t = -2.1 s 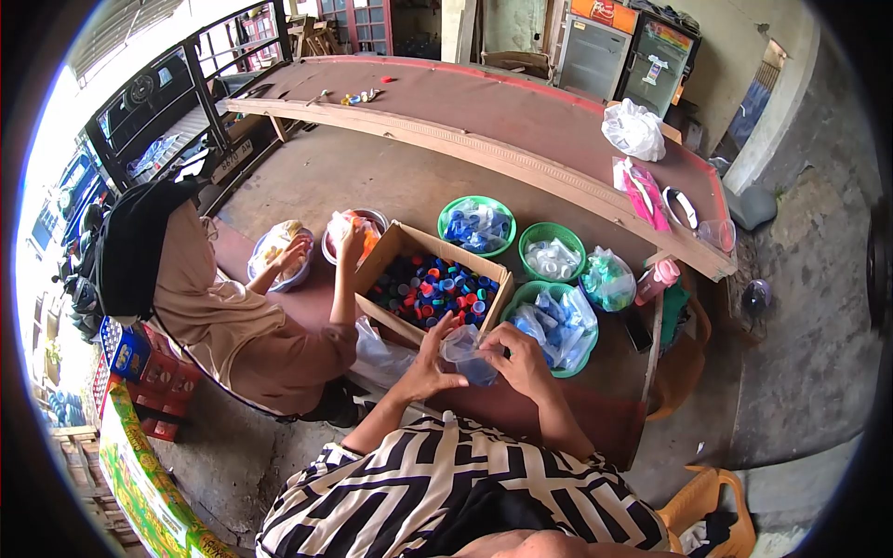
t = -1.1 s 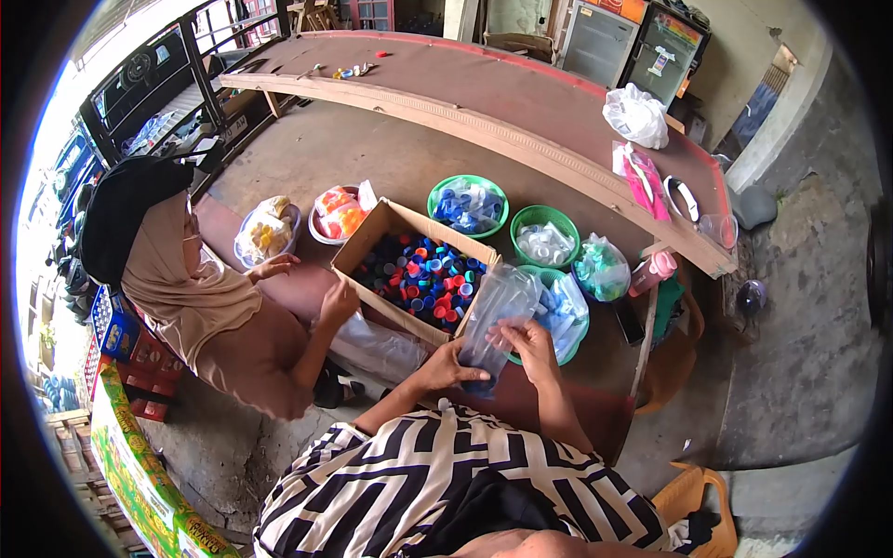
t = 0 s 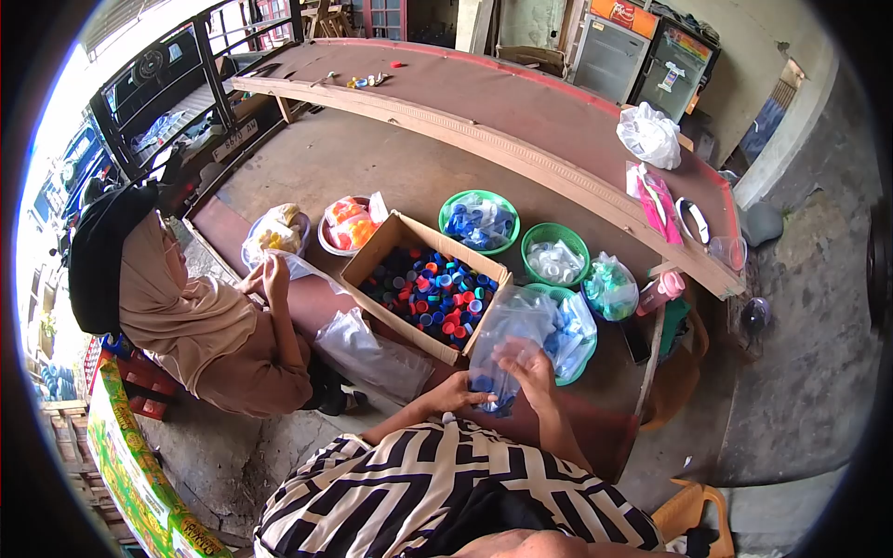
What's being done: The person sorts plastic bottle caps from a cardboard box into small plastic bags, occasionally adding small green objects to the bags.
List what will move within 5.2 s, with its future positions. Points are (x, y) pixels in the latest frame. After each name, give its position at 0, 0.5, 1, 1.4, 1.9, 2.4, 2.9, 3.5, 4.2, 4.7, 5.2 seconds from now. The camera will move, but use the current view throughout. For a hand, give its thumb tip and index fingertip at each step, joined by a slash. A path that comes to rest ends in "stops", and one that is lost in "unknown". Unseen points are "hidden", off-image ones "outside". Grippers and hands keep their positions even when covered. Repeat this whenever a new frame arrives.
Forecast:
clear plastic bag of blue caps: (505, 354) (507, 371) (506, 386) (496, 379) (501, 360) (476, 399) stops
left hand: (493, 398)/(498, 382) (486, 404)/(483, 394) (484, 402)/(480, 387) (477, 401)/(474, 389) (489, 388)/(491, 383) (454, 401)/(466, 394) (450, 420)/(457, 409) (452, 420)/(442, 421) (444, 426)/(441, 405) (449, 429)/(461, 406) (457, 408)/(453, 407)
right hand: (504, 356)/(506, 338) (543, 347)/(534, 344) (518, 378)/(540, 362) (543, 354)/(555, 329) (501, 374)/(492, 373) (490, 409)/(483, 399) (485, 426)/(480, 417) (487, 423)/(488, 424) (473, 446)/(470, 412) (481, 432)/(470, 422) (489, 412)/(490, 411)

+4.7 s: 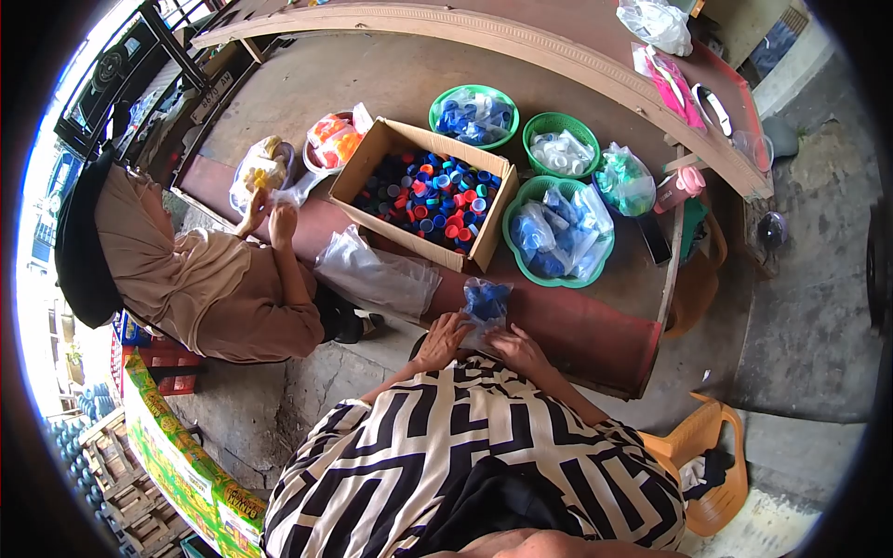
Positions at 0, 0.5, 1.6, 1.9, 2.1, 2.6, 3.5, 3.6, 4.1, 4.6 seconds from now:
clear plastic bag of blue caps: (484, 308) (488, 310) (490, 308) (492, 307) (497, 306) (496, 294) (491, 104) (486, 104) (483, 117) (480, 117)
left hand: (463, 344)/(473, 316) (469, 319)/(465, 318) (467, 320)/(464, 312) (470, 307)/(467, 291) (485, 321)/(500, 296) (486, 307)/(495, 278) (450, 227)/(448, 229) (452, 224)/(449, 227) (453, 221)/(451, 224) (416, 278)/(402, 253)
right hand: (497, 344)/(485, 333) (504, 321)/(505, 319) (505, 327)/(509, 322) (510, 308)/(513, 304) (512, 302)/(517, 297) (504, 307)/(501, 286) (507, 99)/(511, 100) (499, 92)/(503, 93) (493, 108)/(517, 96) (555, 249)/(554, 238)

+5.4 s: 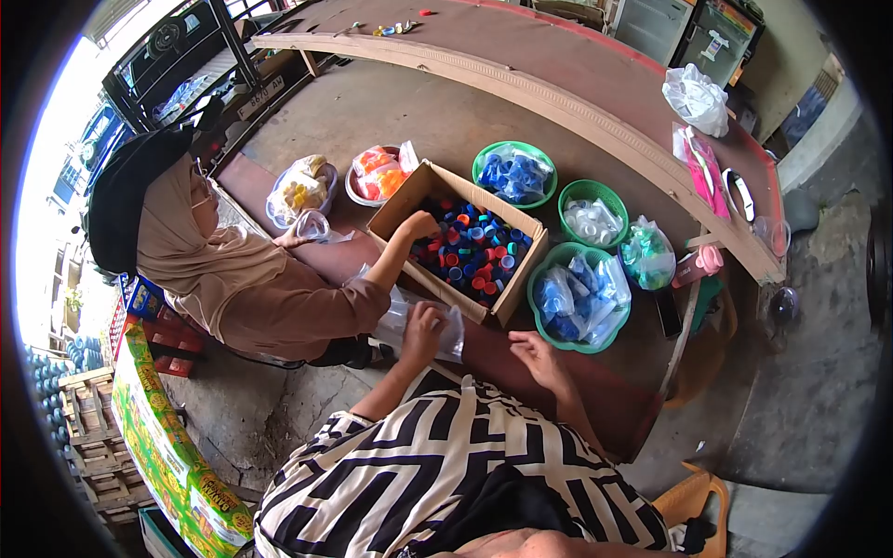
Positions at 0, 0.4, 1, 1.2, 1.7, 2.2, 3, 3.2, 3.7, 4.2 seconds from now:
clear plastic bag: (430, 329) (492, 345) (571, 351) (582, 352) (579, 357) (535, 348) (530, 371) (522, 369) (508, 350) (511, 359)
left hand: (446, 320)/(442, 314) (498, 334)/(491, 311) (505, 346)/(515, 356) (517, 346)/(529, 349) (520, 341)/(533, 340) (466, 318)/(491, 327) (527, 350)/(513, 351) (509, 335)/(500, 337) (493, 338)/(503, 341) (496, 345)/(504, 344)
right hand: (514, 347)/(512, 331) (521, 334)/(514, 334) (614, 343)/(606, 346) (626, 351)/(619, 353) (649, 362)/(642, 360) (606, 352)/(599, 349) (539, 347)/(540, 352) (540, 358)/(548, 359) (524, 360)/(525, 358) (535, 351)/(532, 339)

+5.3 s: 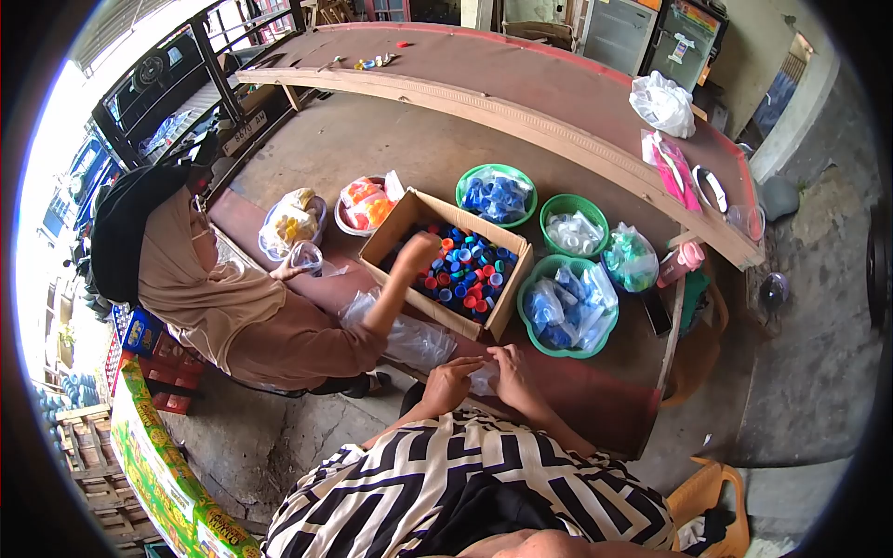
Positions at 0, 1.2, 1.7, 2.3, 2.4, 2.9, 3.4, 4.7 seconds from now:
clear plastic bag: (481, 377) (453, 321) (452, 338) (457, 330) (460, 327) (451, 335) stops
teal bottle cap: hidden (463, 284) (441, 328) (449, 324) (450, 320) hidden hidden hidden
teal bottle cap: hidden hidden (467, 268) (465, 273) (460, 287) (442, 330) (433, 337) hidden
left hand: (464, 376)/(482, 360) (444, 316)/(447, 292) (435, 330)/(441, 307) (443, 323)/(450, 301) (446, 320)/(454, 298) (431, 328)/(443, 305) (422, 334)/(433, 311) (427, 329)/(439, 306)
right hand: (491, 370)/(492, 346) (469, 284)/(470, 275) (470, 270)/(465, 270) (470, 272)/(471, 270) (468, 287)/(465, 283) (465, 283)/(464, 281) (467, 266)/(467, 265) (452, 280)/(452, 277)

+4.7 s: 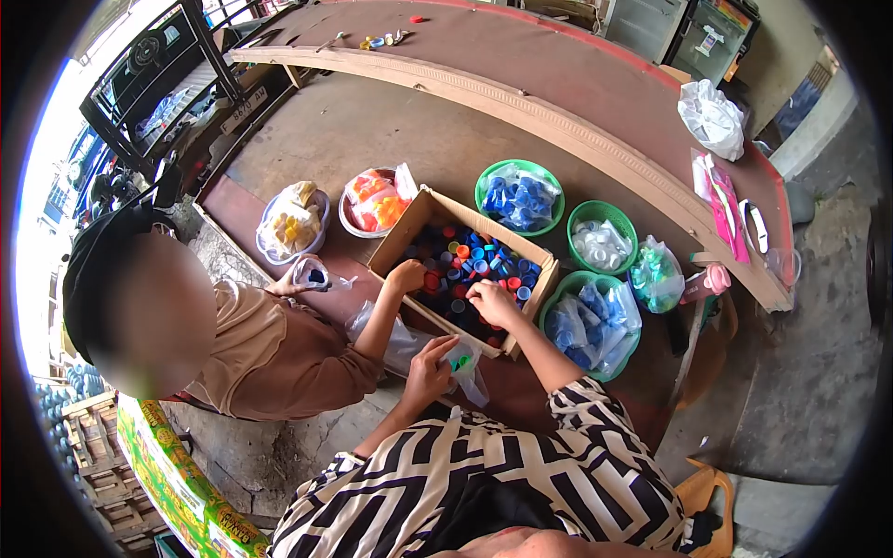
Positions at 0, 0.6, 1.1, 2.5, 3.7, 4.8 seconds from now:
clear plastic bag: (466, 370) (470, 362) (469, 360) (456, 366) (454, 352) (452, 366)
right hand: (471, 296)/(470, 293) (484, 284)/(483, 280) (458, 268)/(459, 268) (470, 307)/(475, 292) (482, 300)/(481, 299) (494, 292)/(491, 291)

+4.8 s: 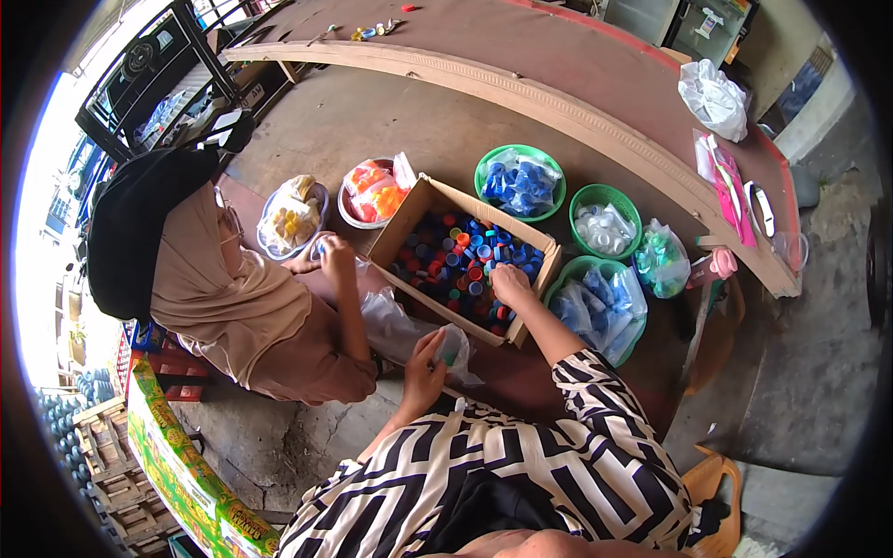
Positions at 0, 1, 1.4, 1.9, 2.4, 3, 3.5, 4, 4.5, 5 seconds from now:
clear plastic bag: (455, 356) (460, 357) (470, 362) (466, 350) (479, 343) (481, 350) (476, 351) (465, 340) (476, 351) (467, 354)
green bottle cap: hidden (486, 299) (465, 361) hidden hidden hidden hidden hidden hidden hidden
green bottle cap: hidden hidden hidden hidden hidden hidden (523, 287) (490, 298) (474, 353) hidden
left hand: (441, 360)/(444, 326) (446, 357)/(451, 323) (458, 366)/(464, 333) (453, 355)/(458, 320) (467, 344)/(476, 311) (457, 362)/(477, 335) (457, 363)/(470, 333) (447, 350)/(463, 323) (467, 363)/(475, 328) (460, 366)/(460, 333)
right hand: (497, 279)/(494, 278) (484, 306)/(491, 289) (476, 352)/(474, 343) (477, 288)/(477, 284) (488, 333)/(494, 322) (502, 300)/(501, 293) (495, 307)/(498, 306) (484, 312)/(492, 291) (480, 359)/(482, 338) (495, 287)/(493, 284)

